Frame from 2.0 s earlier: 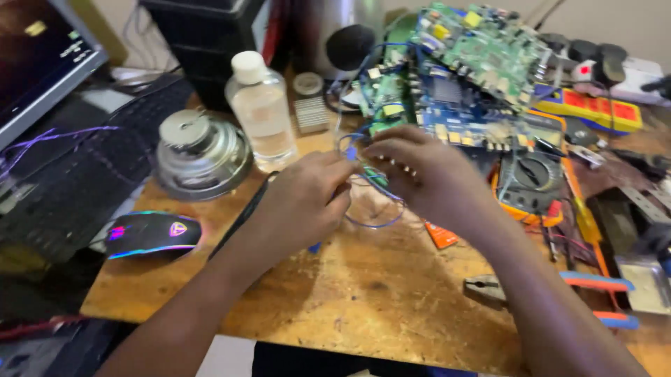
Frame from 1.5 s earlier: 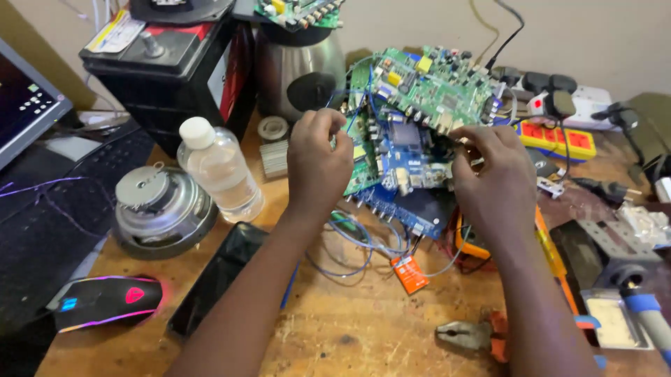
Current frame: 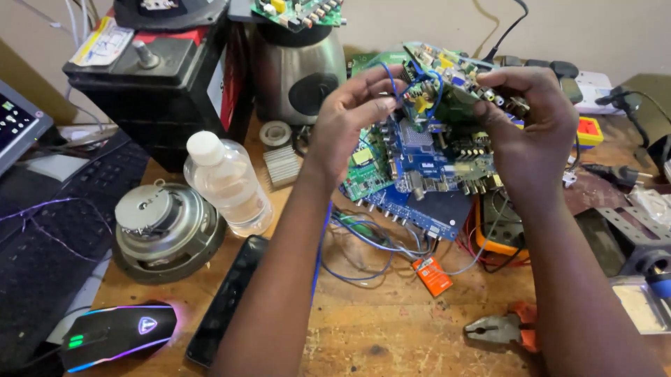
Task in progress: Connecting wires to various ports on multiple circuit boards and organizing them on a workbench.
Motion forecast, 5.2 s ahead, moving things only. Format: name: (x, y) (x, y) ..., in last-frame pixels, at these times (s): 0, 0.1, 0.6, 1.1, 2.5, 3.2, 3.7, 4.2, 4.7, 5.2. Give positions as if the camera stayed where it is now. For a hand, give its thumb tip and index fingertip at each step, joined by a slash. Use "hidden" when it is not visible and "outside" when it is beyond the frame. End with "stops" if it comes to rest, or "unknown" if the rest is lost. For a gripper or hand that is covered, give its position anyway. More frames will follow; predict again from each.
blue wire: (404, 82) (409, 99) (416, 142) (408, 166) (466, 174) (431, 182) (412, 189) (477, 157) (485, 151) (466, 149)
large green circuit board: (467, 79) (463, 84) (455, 93) (465, 104) (459, 107) (457, 113) (439, 113) (447, 120) (447, 131) (447, 131)
left hand: (391, 101)/(399, 68) (396, 112)/(398, 105) (391, 113)/(408, 81) (398, 116)/(414, 91) (406, 107)/(408, 111) (374, 88)/(384, 88) (370, 102)/(373, 99) (392, 145)/(399, 113) (386, 143)/(392, 133) (366, 167)/(370, 156)
right hand: (477, 98)/(487, 83) (470, 101)/(478, 89) (462, 130)/(441, 117) (378, 166)/(371, 170) (464, 143)/(436, 135) (425, 150)/(410, 132) (433, 137)/(423, 128) (517, 101)/(509, 95) (594, 87)/(585, 94) (555, 87)/(553, 79)

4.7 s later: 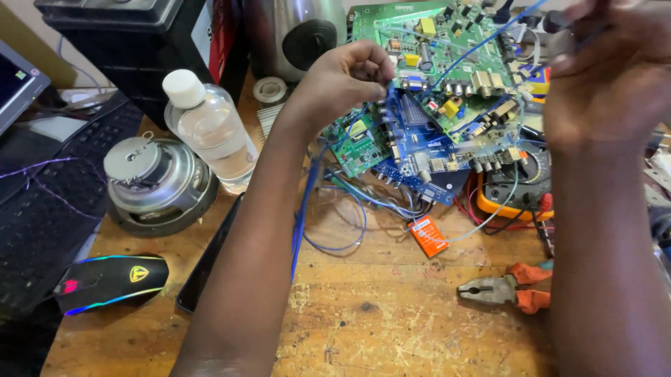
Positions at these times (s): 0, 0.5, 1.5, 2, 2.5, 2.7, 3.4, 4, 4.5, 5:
blue wire: (472, 50) (470, 57) (396, 97) (399, 99) (436, 125) (418, 115) (484, 68) (446, 70) (473, 55) (458, 50)
green circuit board with blue VGA port: (467, 113) (467, 113) (467, 113) (467, 113) (467, 113) (467, 113) (467, 113) (467, 113) (458, 117) (439, 118)
left hand: (382, 94)/(387, 81) (359, 119)/(364, 108) (371, 111)/(370, 107) (374, 111)/(371, 108) (369, 110)/(369, 106) (368, 110)/(370, 106) (444, 98)/(453, 78) (412, 54)/(417, 43) (415, 111)/(421, 91) (371, 52)/(372, 44)
right hand: (620, 13)/(608, 23) (575, 26)/(573, 14) (412, 98)/(412, 86) (441, 97)/(427, 80) (575, 54)/(553, 19) (480, 97)/(437, 65) (552, 34)/(573, 28) (517, 20)/(504, 31) (539, 28)/(590, 13) (555, 24)/(549, 30)

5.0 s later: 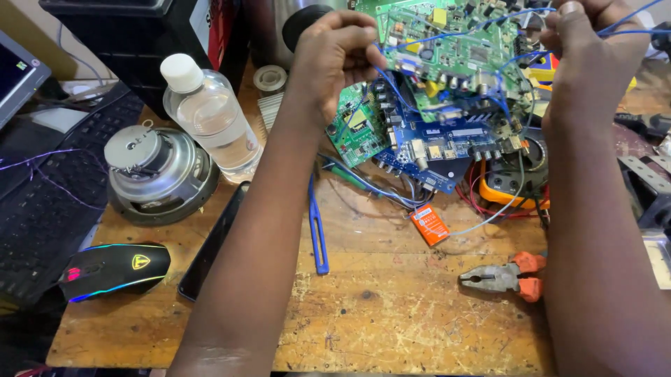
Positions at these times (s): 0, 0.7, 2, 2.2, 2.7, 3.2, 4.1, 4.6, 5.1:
blue wire: (461, 34) (455, 57) (458, 46) (455, 56) (442, 50) (449, 45) (377, 60) (358, 62) (404, 51)
large green circuit board: (449, 42) (448, 50) (448, 50) (448, 50) (448, 50) (448, 50) (455, 33) (451, 29) (455, 26)
green circuit board with blue VGA port: (456, 96) (456, 96) (456, 96) (456, 96) (456, 96) (456, 96) (418, 68) (413, 64) (418, 61)
left hand: (371, 36)/(373, 29) (364, 26)/(374, 20) (356, 15)/(359, 19) (359, 13)/(366, 14) (421, 39)/(428, 38) (374, 81)/(363, 108) (369, 43)/(367, 63) (346, 71)/(338, 78) (392, 52)/(389, 48)
right hand: (562, 5)/(556, 12) (493, 51)/outside (564, 29)/(558, 25) (555, 36)/(534, 19) (481, 63)/(446, 59) (509, 18)/(496, 10) (416, 92)/(411, 68) (406, 88)/(412, 51) (414, 84)/(419, 43)

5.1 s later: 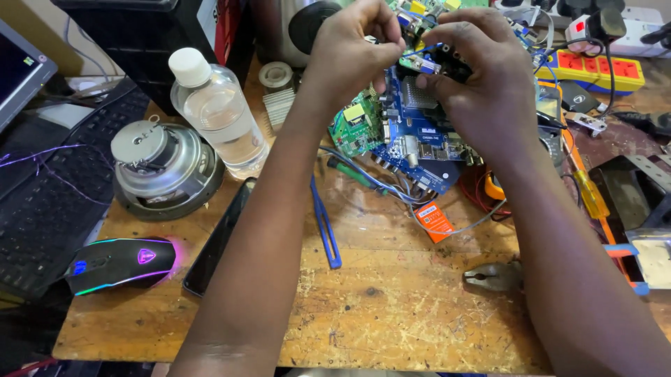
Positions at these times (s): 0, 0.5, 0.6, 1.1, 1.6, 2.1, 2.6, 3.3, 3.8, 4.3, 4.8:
blue wire: (409, 47) (402, 56) (393, 59) (372, 49) (405, 56) (407, 58) (412, 54) (454, 37) (436, 76) (456, 29) (410, 45)
large green circuit board: (461, 21) (467, 26) (470, 27) (469, 24) (472, 25) (476, 27) (474, 24) (469, 32) (469, 32) (469, 32) (471, 24)
left hand: (397, 48)/(395, 44) (386, 70)/(387, 68) (375, 71)/(387, 72) (340, 75)/(364, 85) (389, 63)/(393, 61) (394, 72)/(391, 74) (399, 62)/(394, 66) (396, 64)/(393, 65) (396, 60)/(393, 63) (396, 59)/(392, 61) (375, 62)/(396, 56)
right hand: (419, 80)/(424, 39) (414, 82)/(425, 30) (416, 82)/(424, 30) (416, 84)/(441, 36) (420, 84)/(438, 34) (421, 86)/(437, 35) (432, 74)/(443, 36) outside/(486, 13) (438, 77)/(405, 56) (506, 45)/(490, 51) (420, 73)/(431, 27)

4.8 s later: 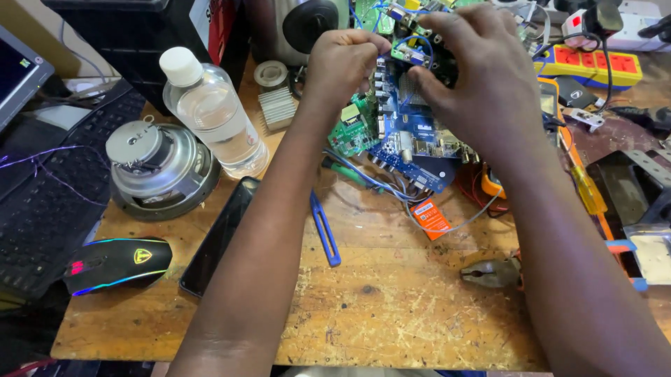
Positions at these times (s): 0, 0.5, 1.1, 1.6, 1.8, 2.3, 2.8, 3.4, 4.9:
blue wire: (404, 42) (390, 56) (387, 53) (390, 66) (392, 58) (377, 50) (400, 53) (386, 56) (412, 59)
large green circuit board: (461, 19) (469, 22) (473, 12) (473, 11) (475, 12) (471, 12) (474, 11) (478, 15) (473, 18)
green circuit board with blue VGA port: (419, 47) (414, 51) (415, 47) (417, 42) (419, 43) (422, 41) (424, 40) (427, 41) (439, 58)
left hand: (369, 59)/(391, 53) (368, 67)/(387, 58) (378, 63)/(386, 54) (390, 61)/(393, 54) (386, 59)/(393, 65) (358, 45)/(372, 46) (397, 53)/(401, 54) (350, 64)/(369, 68) (371, 65)/(372, 87)
right hand: (413, 69)/(423, 23) (420, 74)/(417, 47) (412, 73)/(417, 49) (418, 66)/(421, 40) (419, 65)/(421, 39) (421, 61)/(428, 40) (424, 60)/(427, 37) (429, 61)/(432, 37) (486, 48)/(458, 31)

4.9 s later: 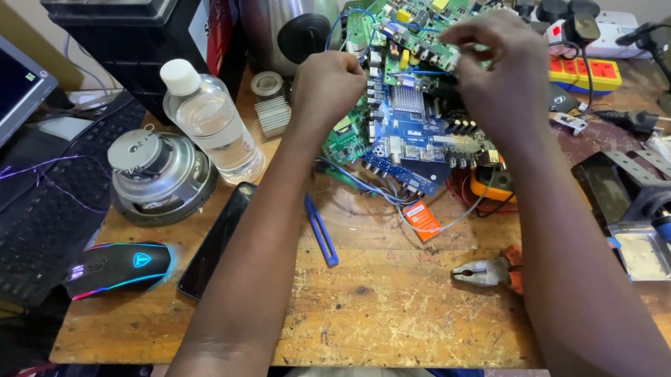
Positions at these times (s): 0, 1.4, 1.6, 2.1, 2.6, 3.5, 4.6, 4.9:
blue wire: (398, 68) (446, 79) (402, 89) (393, 71) (383, 65) (387, 63) (352, 38) (359, 18)
large green circuit board: (446, 29) (446, 29) (446, 29) (446, 29) (447, 29) (459, 31) (460, 23) (467, 21)
green circuit board with blue VGA port: (419, 65) (419, 65) (415, 64) (404, 61) (410, 50) (412, 55) (416, 51) (418, 56)
left hand: (360, 74)/(361, 94) (376, 69)/(394, 59) (374, 65)/(390, 47) (370, 67)/(388, 50) (363, 70)/(365, 83) (390, 67)/(388, 66) (325, 80)/(335, 86) (344, 58)/(356, 51)
right hand: (465, 56)/(439, 41) (446, 46)/(434, 47) (406, 79)/(388, 70) (386, 94)/(395, 56) (419, 72)/(411, 48) (420, 74)/(411, 53) (409, 75)/(423, 48) (410, 76)/(420, 52)

